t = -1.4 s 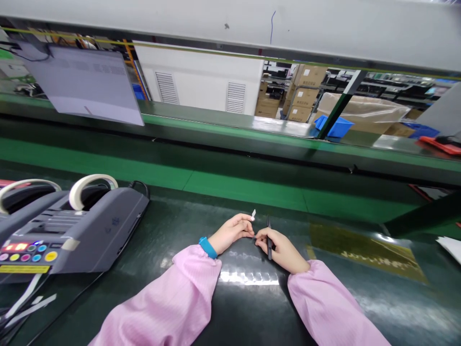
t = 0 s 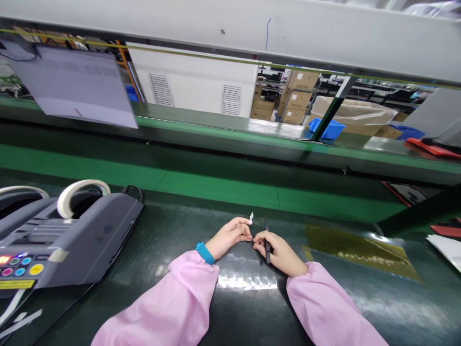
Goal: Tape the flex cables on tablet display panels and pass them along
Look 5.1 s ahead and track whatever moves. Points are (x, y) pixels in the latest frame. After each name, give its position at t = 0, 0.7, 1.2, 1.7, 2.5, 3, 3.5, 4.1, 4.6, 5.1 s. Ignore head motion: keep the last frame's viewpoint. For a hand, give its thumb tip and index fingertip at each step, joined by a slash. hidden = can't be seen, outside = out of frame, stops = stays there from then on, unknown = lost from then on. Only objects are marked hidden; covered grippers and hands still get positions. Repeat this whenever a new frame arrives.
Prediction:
white tape strip: (251, 217) (251, 216) (244, 208) (237, 204) (240, 206) (242, 207) (242, 207) (243, 208) (246, 209) (246, 210)
left hand: (249, 226)/(250, 225) (248, 226)/(250, 224) (247, 225)/(249, 215) (247, 227)/(244, 207) (247, 227)/(247, 210) (247, 226)/(248, 213) (247, 226)/(248, 215) stops

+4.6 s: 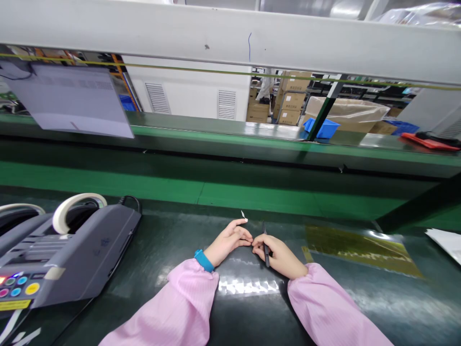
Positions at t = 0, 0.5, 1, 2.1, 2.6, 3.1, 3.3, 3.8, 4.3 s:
white tape strip: (243, 214) (244, 215) (244, 215) (246, 217) (247, 218) (247, 218) (247, 218) (252, 223) (253, 225)
left hand: (245, 231)/(248, 222) (245, 231)/(247, 223) (245, 230)/(248, 223) (245, 231)/(248, 226) (246, 231)/(248, 226) (246, 231)/(248, 227) (245, 231)/(248, 226) (248, 246)/(250, 232) (248, 244)/(250, 233)

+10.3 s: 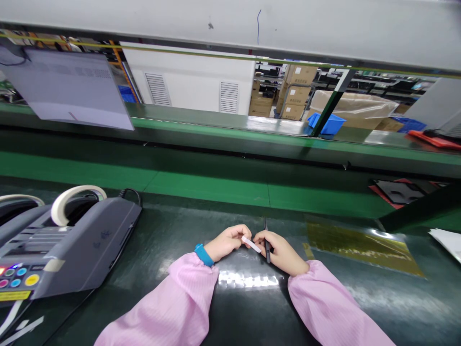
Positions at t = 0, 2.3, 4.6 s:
white tape strip: (251, 244) (252, 228) hidden
left hand: (239, 249)/(242, 242) (251, 238)/(248, 233) unknown

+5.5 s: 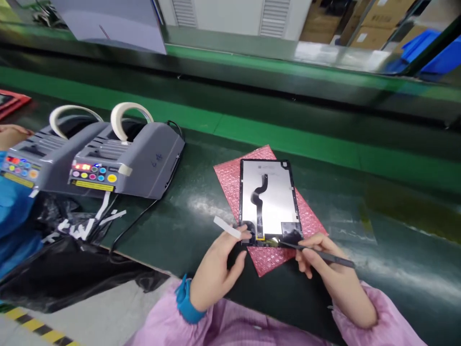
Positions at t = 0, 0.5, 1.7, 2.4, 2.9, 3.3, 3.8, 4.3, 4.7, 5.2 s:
black tweezers: (318, 255) (306, 262) (300, 264) (320, 249) (322, 202) (272, 191) (270, 193) (270, 187) (284, 164) (304, 154)
white tape strip: (227, 228) (239, 233) (232, 233) (269, 248) (301, 206) (257, 199) (255, 200) (255, 202) (260, 205) (253, 181)
tablet display panel with flex cable: (269, 202) (264, 191) (264, 192) (263, 187) (262, 187) (261, 189) (259, 190) (258, 190) (252, 191) (266, 170)
pink bubble wrap sheet: (268, 210) (262, 207) (262, 207) (262, 207) (262, 207) (262, 207) (262, 207) (262, 207) (262, 207) (261, 187)
left hand: (241, 251)/(250, 233) (249, 251)/(255, 234) (247, 249)/(254, 234) (249, 255)/(268, 246) (252, 242)/(268, 226) (264, 243)/(265, 222) (263, 246)/(265, 224) (264, 245)/(266, 222) (263, 246)/(266, 221) (261, 241)/(258, 213)
right hand: (301, 249)/(300, 249) (289, 252)/(294, 259) (281, 256)/(286, 258) (306, 247)/(301, 238) (282, 208)/(305, 211) (249, 197)/(268, 199) (250, 197)/(266, 198) (249, 197)/(265, 190) (265, 170)/(282, 166) (284, 150)/(299, 151)

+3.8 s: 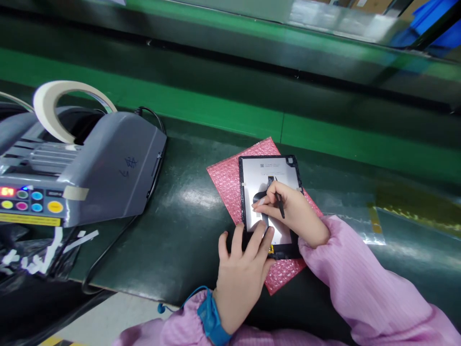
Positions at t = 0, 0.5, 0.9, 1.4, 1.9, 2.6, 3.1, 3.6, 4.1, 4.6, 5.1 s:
black tweezers: (279, 200) (277, 191) (292, 163) (316, 151) (293, 137) (268, 123) (446, 212) (427, 249) (424, 250) (429, 249) (431, 250)
white tape strip: (258, 206) (258, 207) (263, 210) (256, 182) hidden hidden hidden hidden hidden hidden hidden
tablet display panel with flex cable: (272, 205) (270, 205) (271, 219) (285, 185) (289, 137) (293, 92) (338, 78) stops
pink bubble wrap sheet: (268, 213) (268, 213) (268, 213) (268, 193) (276, 153) (287, 97) (334, 81) stops
left hand: (270, 256)/(271, 232) (271, 255)/(272, 230) (270, 257)/(273, 229) (268, 252)/(263, 221) (261, 250)/(272, 232) (260, 246)/(273, 230) (260, 245)/(275, 227) (289, 259)/(304, 239) (290, 259)/(305, 239) (302, 255)/(308, 235) (359, 244)/(373, 227)
right hand: (255, 206)/(274, 205) (253, 204)/(272, 195) (269, 170)/(290, 166) (293, 146)/(309, 147) unknown

